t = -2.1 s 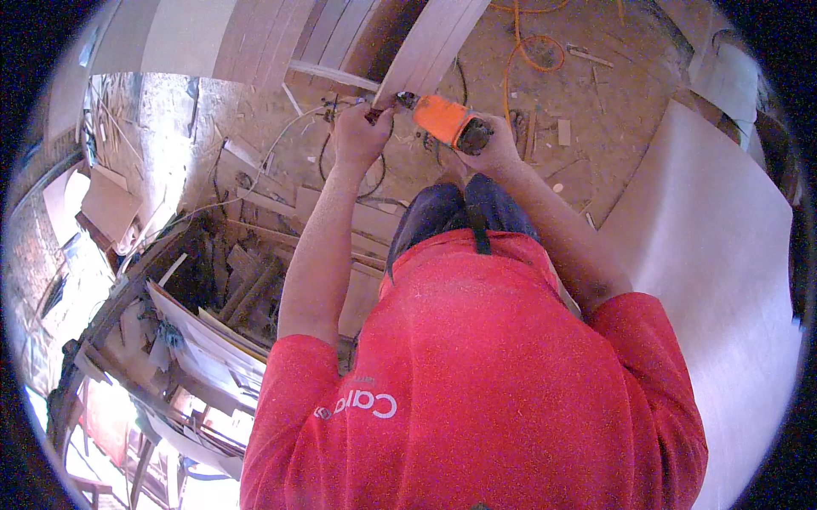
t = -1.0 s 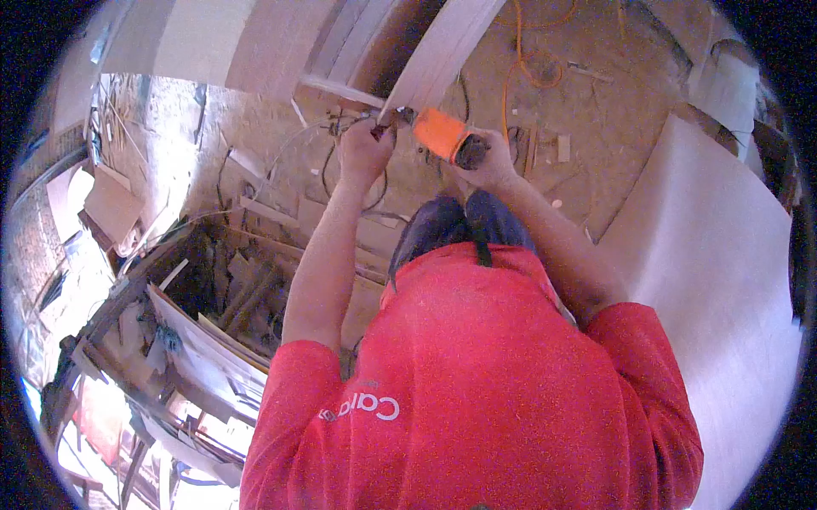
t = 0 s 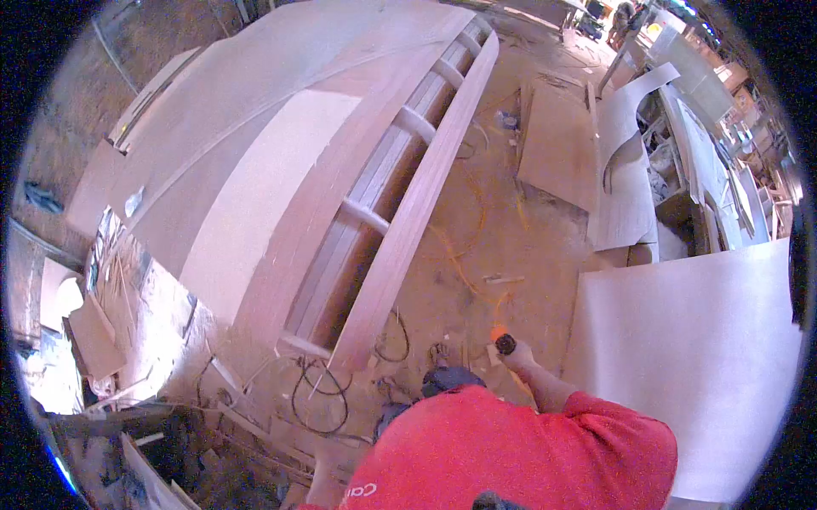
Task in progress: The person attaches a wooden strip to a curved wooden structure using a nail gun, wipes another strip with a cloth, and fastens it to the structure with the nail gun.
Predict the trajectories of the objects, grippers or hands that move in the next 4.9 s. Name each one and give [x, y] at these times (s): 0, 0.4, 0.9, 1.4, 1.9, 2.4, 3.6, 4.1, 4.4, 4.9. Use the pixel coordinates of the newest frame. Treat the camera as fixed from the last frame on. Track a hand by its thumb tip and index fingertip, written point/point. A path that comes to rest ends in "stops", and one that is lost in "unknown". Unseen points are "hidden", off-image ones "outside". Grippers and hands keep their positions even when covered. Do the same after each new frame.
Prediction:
orange pneumatic nail gun: [503, 342] [507, 326] [417, 362] [207, 349] [197, 229] [209, 243] stops
left hand: [338, 434]/[327, 432] [350, 438]/[345, 441] [331, 491]/[336, 493] [295, 494]/[298, 500] [251, 492]/[260, 498] [176, 442]/[178, 444] [98, 346]/[101, 349] [95, 295]/[97, 298] [104, 291]/[106, 292] [99, 262]/[100, 264]
right hand: [496, 354]/[503, 346] [498, 335]/[500, 321] [404, 394]/[403, 368] [176, 382]/[180, 370] [164, 257]/[167, 240] [139, 247]/[141, 235] [92, 215]/[94, 213] [120, 185]/[123, 180] [104, 170]/[108, 168] [91, 189]/[94, 188]

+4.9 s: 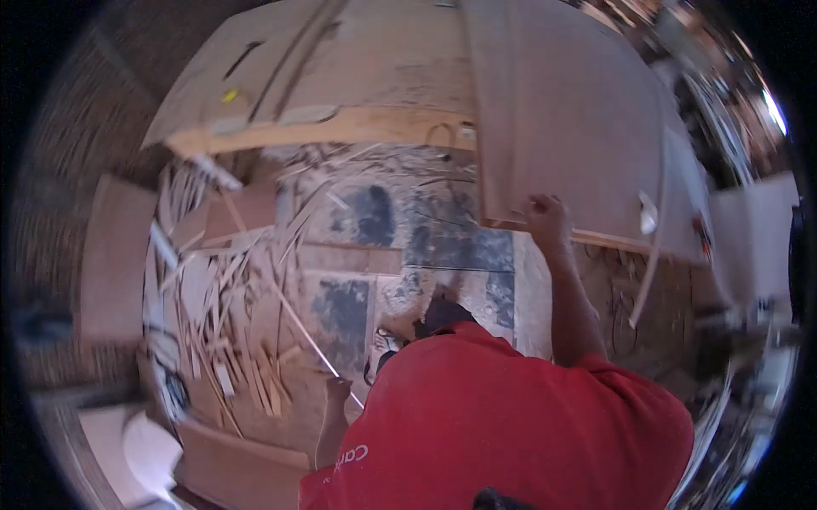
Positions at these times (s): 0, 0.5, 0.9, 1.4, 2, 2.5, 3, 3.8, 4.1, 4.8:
long thin wooden strip: [503, 102] [503, 102] [518, 80] [493, 110] [436, 160] [411, 230] [399, 245] [469, 197] [473, 224] [468, 266]
white cloth-like pouch: [647, 214] [647, 214] [647, 214] [647, 214] [647, 214] [647, 214] [647, 214] [647, 214] [635, 213] [587, 156]
left hand: [351, 378]/[349, 380] [336, 294]/[331, 285] [396, 228]/[390, 223] [467, 167]/[447, 163] [369, 319]/[372, 292] [322, 435]/[314, 410] [370, 257]/[372, 274] [466, 313]/[455, 316] [457, 352]/[450, 352] [408, 425]/[403, 418]
right hand: [529, 203]/[533, 197] [522, 202]/[535, 193] [519, 168]/[533, 153] [468, 227]/[464, 224] [450, 244]/[459, 235] [422, 197]/[413, 211] [391, 292]/[380, 306] [646, 198]/[657, 197] [638, 193]/[643, 198] [580, 133]/[578, 133]

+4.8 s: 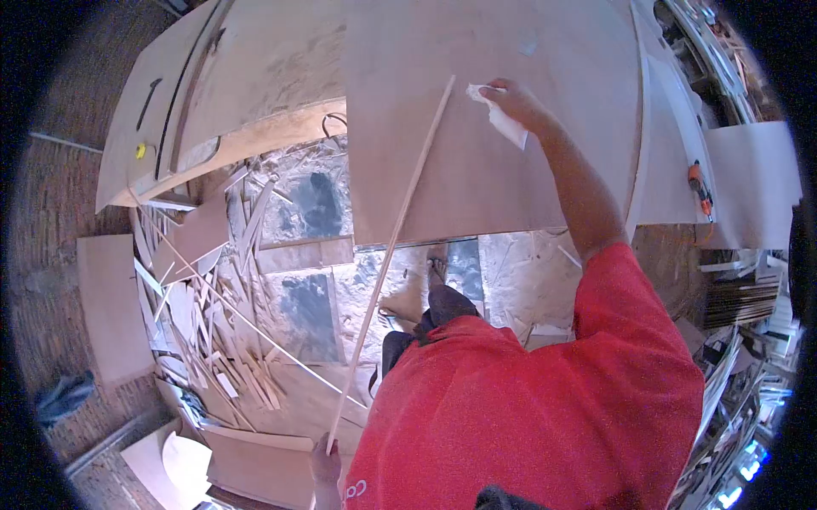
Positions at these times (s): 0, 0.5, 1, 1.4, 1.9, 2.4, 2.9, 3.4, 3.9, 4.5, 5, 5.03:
long thin wooden strip: [382, 274] [386, 281] [386, 288] [386, 290] [388, 292] [389, 294] [387, 294] [386, 288] [386, 279] [387, 276] stops
white cloth-like pouch: [503, 120] [495, 107] [486, 98] [486, 97] [486, 93] [482, 100] [472, 123] [457, 151] [437, 171] [460, 163] [461, 141] [462, 139]
left hand: [333, 443]/[330, 436] [339, 442]/[333, 435] [337, 443]/[331, 435] [337, 440]/[331, 433] [341, 441]/[335, 432] [341, 442]/[337, 433] [343, 437]/[338, 429] [344, 429]/[340, 422] [350, 414]/[347, 407] stops
right hand: [483, 90]/[486, 89] [469, 89]/[470, 77] [464, 83]/[463, 70] [464, 80]/[462, 71] [461, 74]/[459, 65] [458, 82]/[455, 74] [450, 107]/[446, 102] [431, 139]/[425, 133] [421, 162]/[413, 158] [428, 147]/[433, 133] [422, 116]/[428, 111] [424, 116]/[430, 109]

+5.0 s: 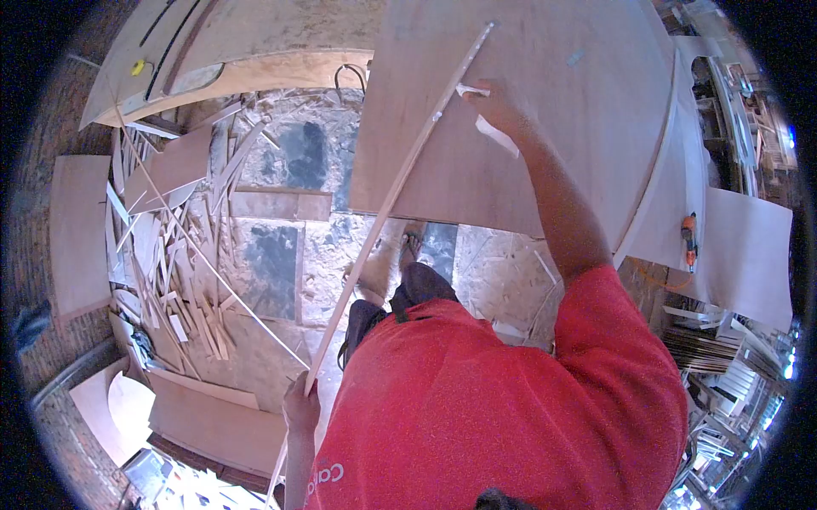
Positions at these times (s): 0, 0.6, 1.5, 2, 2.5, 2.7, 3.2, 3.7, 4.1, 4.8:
long thin wooden strip: [369, 242] [369, 243] [379, 231] [379, 234] [381, 221] [381, 195] [404, 152] [377, 182] [361, 220] [385, 199]
white cloth-like pouch: [490, 127] [492, 116] [481, 138] [467, 161] [450, 200] [419, 236] [399, 232] [413, 188] [443, 207] [507, 86]
left hand: [313, 382]/[309, 373] [307, 383]/[300, 370] [326, 361]/[325, 353] [329, 357]/[327, 349] [334, 340]/[333, 337] [339, 310]/[336, 304] [340, 269]/[341, 266] [309, 375]/[298, 358] [301, 383]/[297, 363] [306, 382]/[302, 365]
right hand: [461, 93]/[466, 88] [465, 90]/[472, 79] [449, 112]/[459, 101] [433, 137]/[440, 126] [409, 183]/[414, 166] [379, 226]/[376, 197] [364, 204]/[382, 202] [380, 148]/[384, 152] [407, 174]/[416, 171] [475, 59]/[486, 64]

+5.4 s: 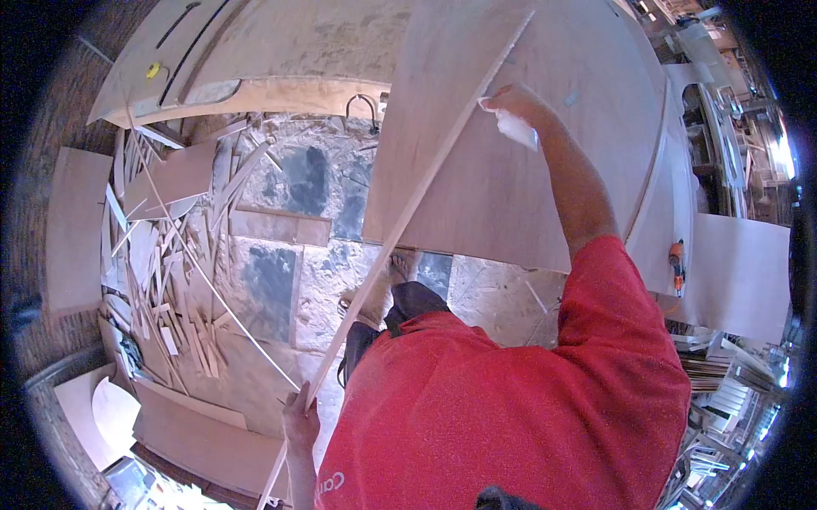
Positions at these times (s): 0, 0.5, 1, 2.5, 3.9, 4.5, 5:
long thin wooden strip: [393, 237] [393, 241] [391, 244] [396, 243] [388, 236] [383, 243] [376, 253]
white cloth-like pouch: [513, 125] [502, 146] [488, 175] [507, 135] [497, 137] [450, 154] [428, 173]
left hand: [311, 402]/[306, 384] [315, 400]/[310, 383] [316, 399]/[310, 382] [319, 400]/[314, 383] [312, 383]/[309, 366] stops
right hand: [483, 101]/[492, 107] [468, 128]/[479, 129] [452, 159]/[462, 152] [477, 121]/[476, 111] [472, 109]/[479, 110] [446, 151]/[449, 144] [436, 177]/[436, 169]

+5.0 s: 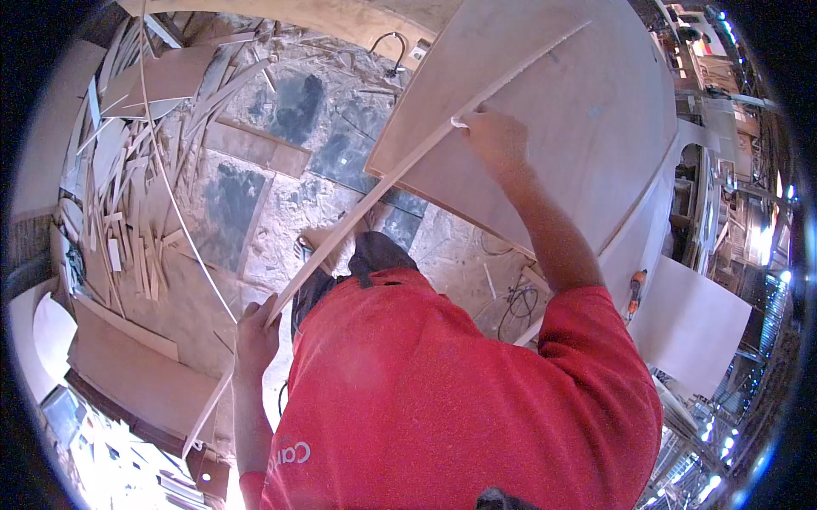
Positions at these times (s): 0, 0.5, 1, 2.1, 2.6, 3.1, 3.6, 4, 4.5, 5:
long thin wooden strip: [379, 189] [367, 191] [354, 203] [367, 194] [382, 182] [447, 113] [448, 118] [431, 126] [406, 144] [403, 149]
white cloth-like pouch: [461, 125] [474, 189] [421, 215] [461, 181] [488, 158] [431, 209] [429, 197] [450, 167] [528, 140] [527, 111]
left hand: [275, 315]/[273, 295] [275, 302]/[275, 281] [283, 292]/[282, 273] [285, 292]/[284, 272] [290, 295]/[287, 278] [341, 221]/[343, 207] [309, 251]/[289, 216] [288, 263]/[275, 245] [281, 292]/[277, 279] [285, 292]/[280, 276]
right hand: [469, 131]/[469, 124] [450, 155]/[457, 147] [390, 184]/[400, 177] [431, 145]/[439, 144] [468, 119]/[473, 114] [394, 192]/[391, 152] [395, 169]/[397, 161] [424, 134]/[424, 135] [517, 102]/[519, 110] [503, 85]/[511, 83]

